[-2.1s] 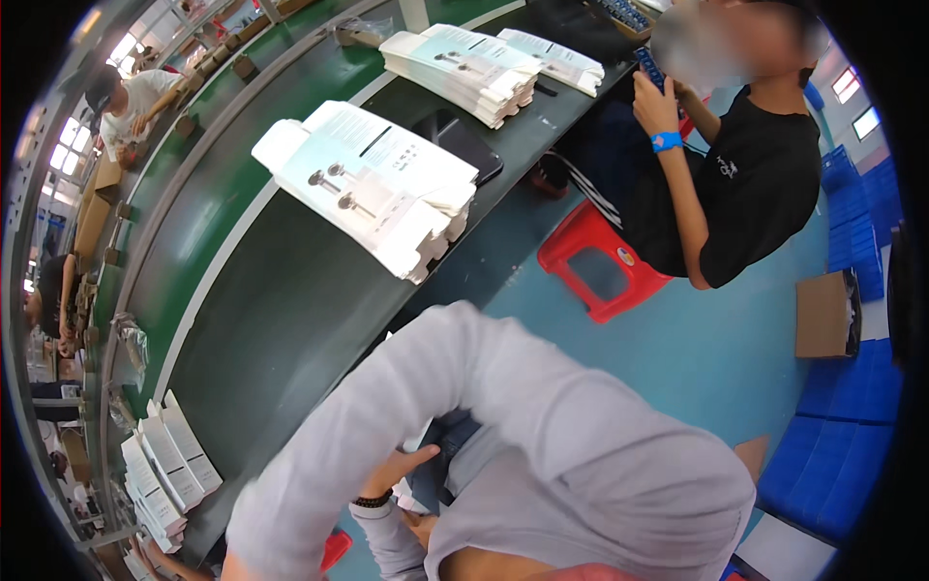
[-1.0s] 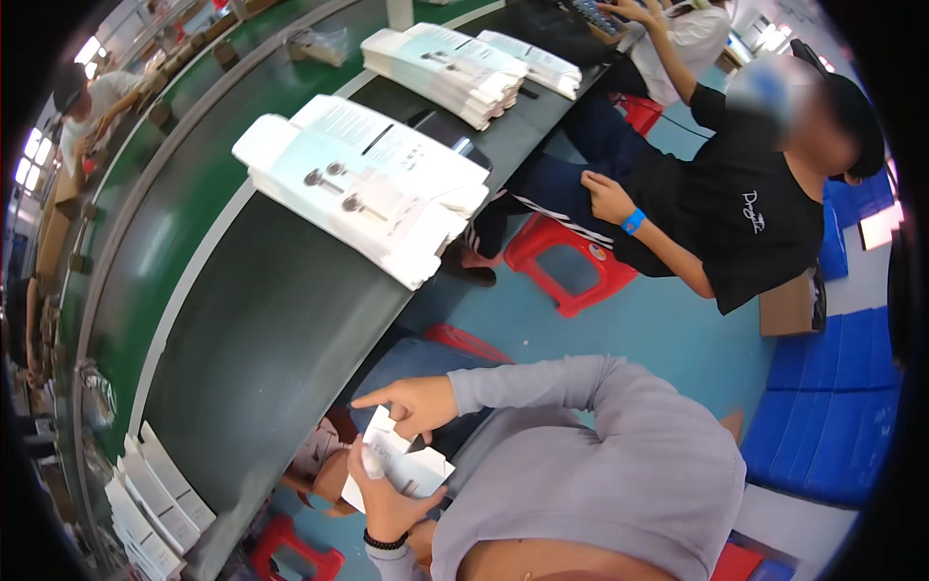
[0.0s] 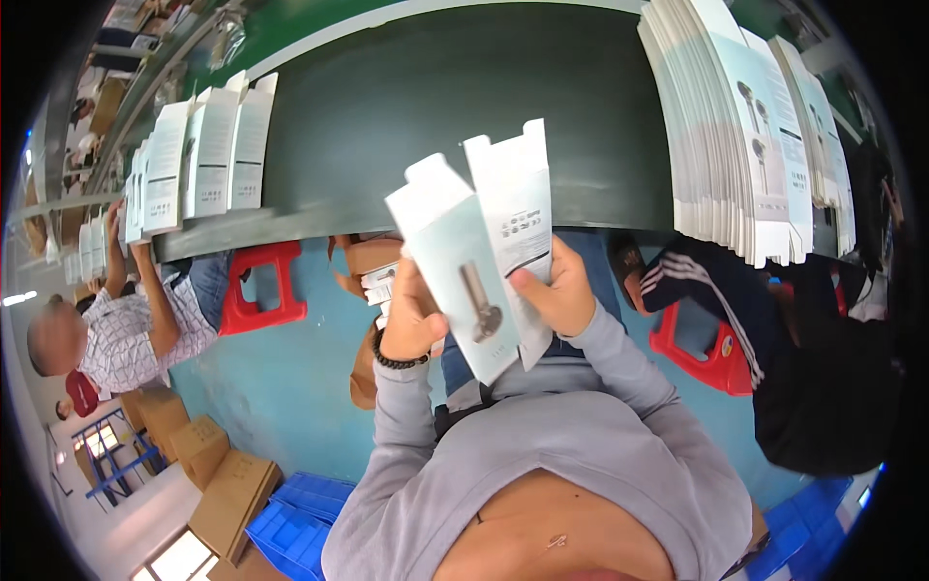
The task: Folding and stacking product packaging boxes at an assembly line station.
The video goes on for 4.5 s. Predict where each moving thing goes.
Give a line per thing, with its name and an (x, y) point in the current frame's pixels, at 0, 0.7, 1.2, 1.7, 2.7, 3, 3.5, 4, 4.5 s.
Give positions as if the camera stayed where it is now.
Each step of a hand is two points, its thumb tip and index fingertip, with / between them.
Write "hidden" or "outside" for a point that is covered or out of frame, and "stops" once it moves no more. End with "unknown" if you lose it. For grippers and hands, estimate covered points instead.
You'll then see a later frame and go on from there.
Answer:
white and teal earphone box: (486, 261) (485, 263) (502, 277) (411, 322) (492, 323) (404, 340) (257, 148) (278, 131) (278, 131)
white and teal earphone box: (755, 128) (755, 128) (755, 128) (755, 128) (755, 128) (755, 128) (755, 128) (831, 337) (533, 307)
left hand: (440, 322)/(433, 233) (488, 362)/(435, 258) (498, 296)/(481, 251) (542, 338)/(523, 283) (527, 368)/(484, 280) (392, 404)/(341, 320) (276, 176)/(220, 190) (488, 245)/(342, 232) (484, 356)/(565, 301)
right hand: (511, 278)/(507, 238) (494, 316)/(504, 217) (549, 287)/(534, 223) (501, 289)/(497, 268) (469, 364)/(455, 293) (498, 391)/(472, 280) (746, 249)/(796, 187) (809, 365)/(816, 318) (596, 311)/(575, 303)

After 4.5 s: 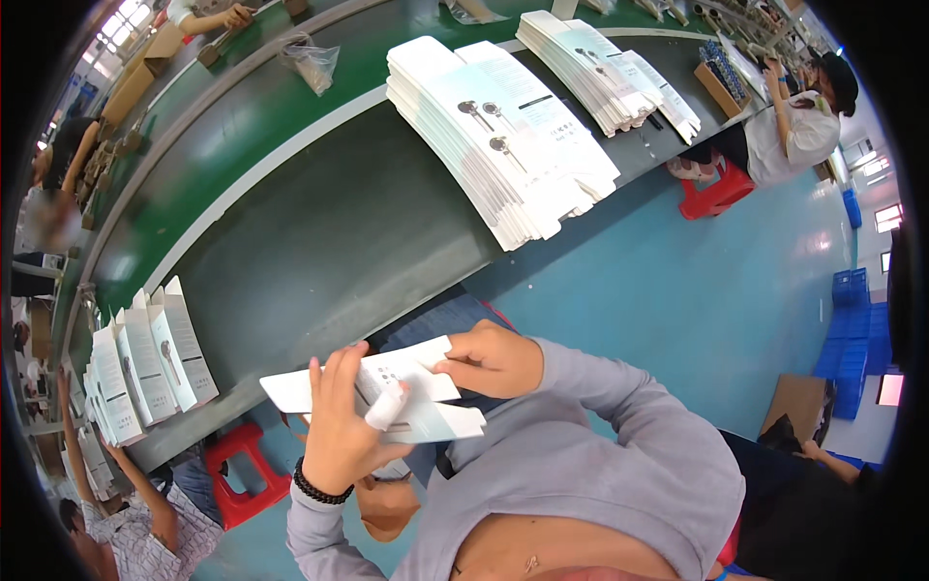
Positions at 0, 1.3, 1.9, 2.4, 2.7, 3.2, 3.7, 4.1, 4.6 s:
white and teal earphone box: (392, 392) (392, 344) (380, 379) (396, 379) (392, 391) (403, 389) (414, 378) (439, 381) (492, 64)
left hand: (398, 442)/(404, 378) (439, 400)/(380, 346) (388, 406)/(321, 355) (401, 397)/(332, 391) (440, 417)/(312, 451) (454, 405)/(377, 413) (466, 409)/(404, 375) (485, 522)/(290, 418) (525, 132)/(426, 45)
right hand: (440, 368)/(425, 371) (446, 386)/(403, 293) (402, 417)/(372, 348) (423, 391)/(400, 350) (402, 394)/(386, 384) (405, 383)/(391, 360) (418, 387)/(386, 311) (486, 427)/(460, 313) (690, 399)/(711, 265)

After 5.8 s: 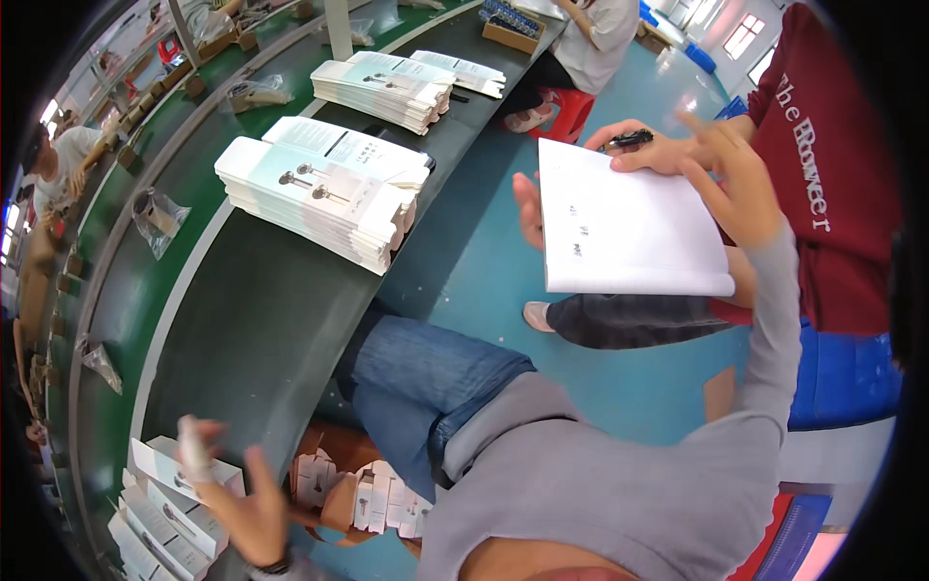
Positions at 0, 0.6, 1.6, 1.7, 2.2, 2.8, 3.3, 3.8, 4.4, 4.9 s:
white lined notebook: (627, 225) (627, 259) (285, 347) (278, 346) (277, 338) (264, 330) stops
black gel pen: (627, 141) hidden (374, 321) (345, 329) (273, 276) (224, 261) (243, 273) (242, 255) (244, 250) (244, 257)
left hand: (261, 470)/(195, 420) (563, 318)/(529, 238) (206, 364)/(182, 379) (201, 357)/(177, 378) (336, 388)/(289, 360) (312, 357)/(272, 339) (304, 359)/(272, 333) (306, 331)/(271, 326) (314, 332)/(285, 320) (311, 336)/(272, 317)
right hand: (695, 178)/(687, 133) (629, 167)/(624, 168) (341, 278)/(353, 278) (320, 270)/(308, 278) (268, 267)/(264, 265) (207, 263)/(207, 267) (229, 301)/(236, 290) (308, 310)/(277, 302) (289, 302)/(254, 298) (233, 289)/(245, 282)

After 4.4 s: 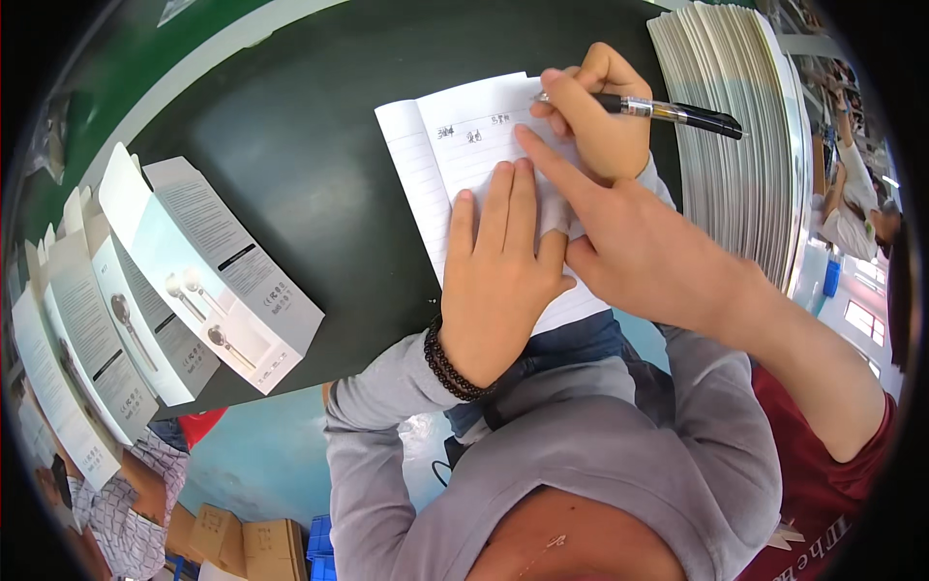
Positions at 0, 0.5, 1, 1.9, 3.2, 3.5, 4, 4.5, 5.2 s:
black gel pen: (642, 109) (622, 110) (610, 100) (601, 98) (609, 105) stops
left hand: (558, 278)/(544, 227) (549, 280)/(537, 208) (548, 274)/(529, 222) (540, 271)/(523, 231) (540, 271)/(526, 231) (543, 274)/(532, 229) (543, 277)/(531, 234) stops
right hand: (598, 241)/(543, 154) (518, 94)/(554, 115) (500, 99)/(536, 112) (506, 107)/(541, 120) (508, 101)/(550, 121) (528, 95)/(562, 117) (516, 95)/(552, 116) (535, 114)/(565, 128) (534, 112)/(567, 129)

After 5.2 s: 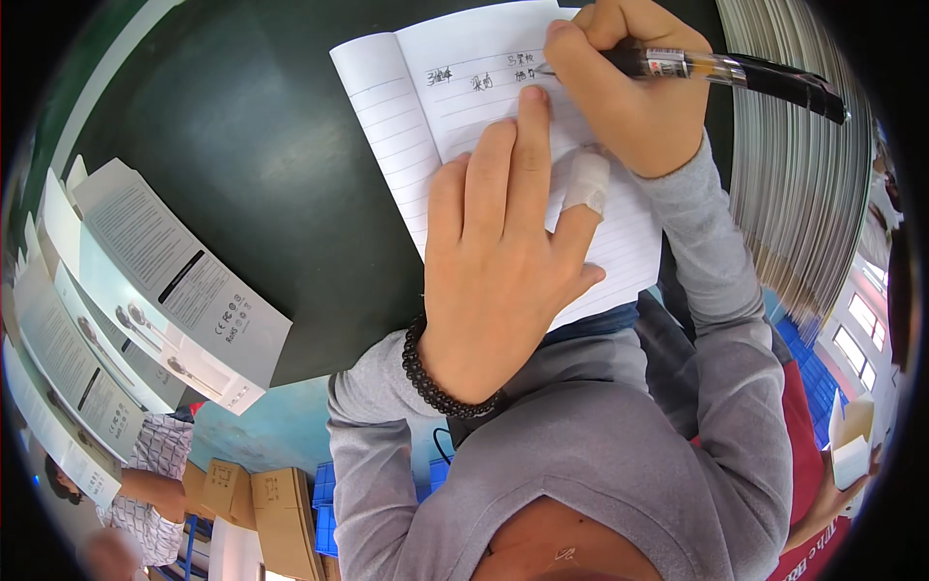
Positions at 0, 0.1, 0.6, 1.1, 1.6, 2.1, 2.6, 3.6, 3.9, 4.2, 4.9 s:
white and teal earphone box: (851, 442) (851, 442) (851, 442) (851, 442) (851, 442) (851, 442) (851, 442) (851, 442) (851, 442) (826, 397) (784, 382)
white lined notebook: (489, 150) (489, 150) (489, 150) (489, 150) (723, 501) (810, 541) (824, 517) (823, 528) stops
black gel pen: (694, 67) (693, 64) (698, 68) (692, 65) (745, 511) (781, 494) (803, 456) (822, 412) (820, 421) (828, 413) (845, 401)
left hand: (567, 265)/(560, 213) (568, 264)/(560, 213) (566, 265)/(569, 193) (559, 259)/(565, 165) (604, 385)/(388, 318) (774, 474)/(807, 524) (803, 446)/(843, 451) (731, 348)/(744, 327) (766, 367)/(774, 293) (818, 400)/(840, 327) (787, 390)/(810, 322)
right hand: (580, 49)/(621, 79) (583, 44)/(622, 75) (584, 45)/(622, 76) (558, 31)/(618, 66) (697, 511)/(786, 498) (781, 501)/(800, 479) (788, 494)/(793, 507) (817, 404)/(803, 387) (817, 414)/(804, 398) (820, 408)/(805, 397) (829, 385)/(824, 375)

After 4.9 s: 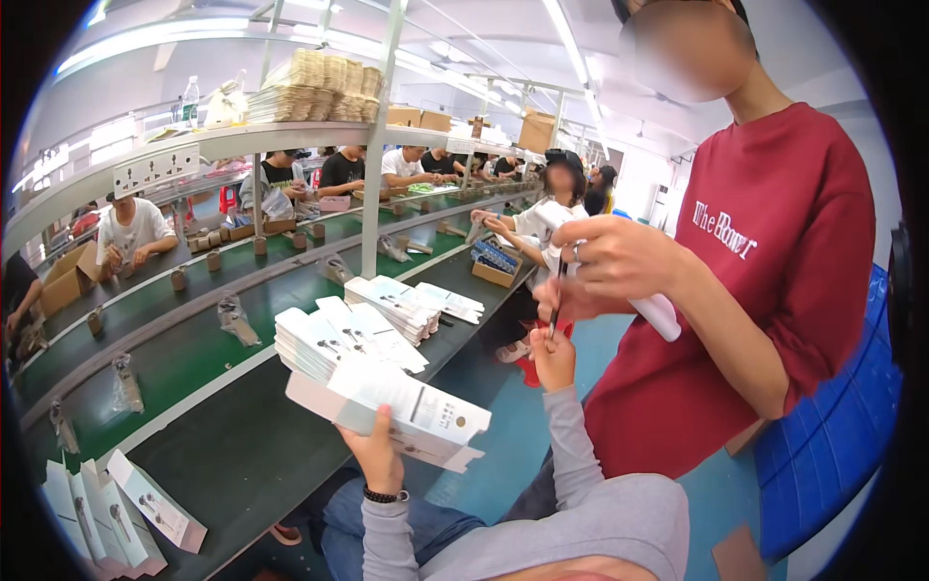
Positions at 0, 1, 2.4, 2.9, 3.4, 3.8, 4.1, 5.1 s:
white and teal earphone box: (389, 410) (372, 422) (373, 435) (367, 434) (365, 419) (353, 422) (340, 412) (315, 479)
left hand: (384, 408)/(346, 393) (376, 432)/(351, 414) (403, 453)/(332, 436) (403, 484)/(341, 449) (382, 482)/(338, 448) (351, 472)/(309, 450) (327, 477)/(273, 458) (374, 501)/(298, 456)
right hand: (531, 335)/(532, 342) (421, 472)/(415, 407) (384, 476)/(375, 404) (388, 464)/(356, 424) (378, 481)/(357, 427) (371, 487)/(347, 448) (350, 474)/(325, 450) (328, 489)/(308, 483)

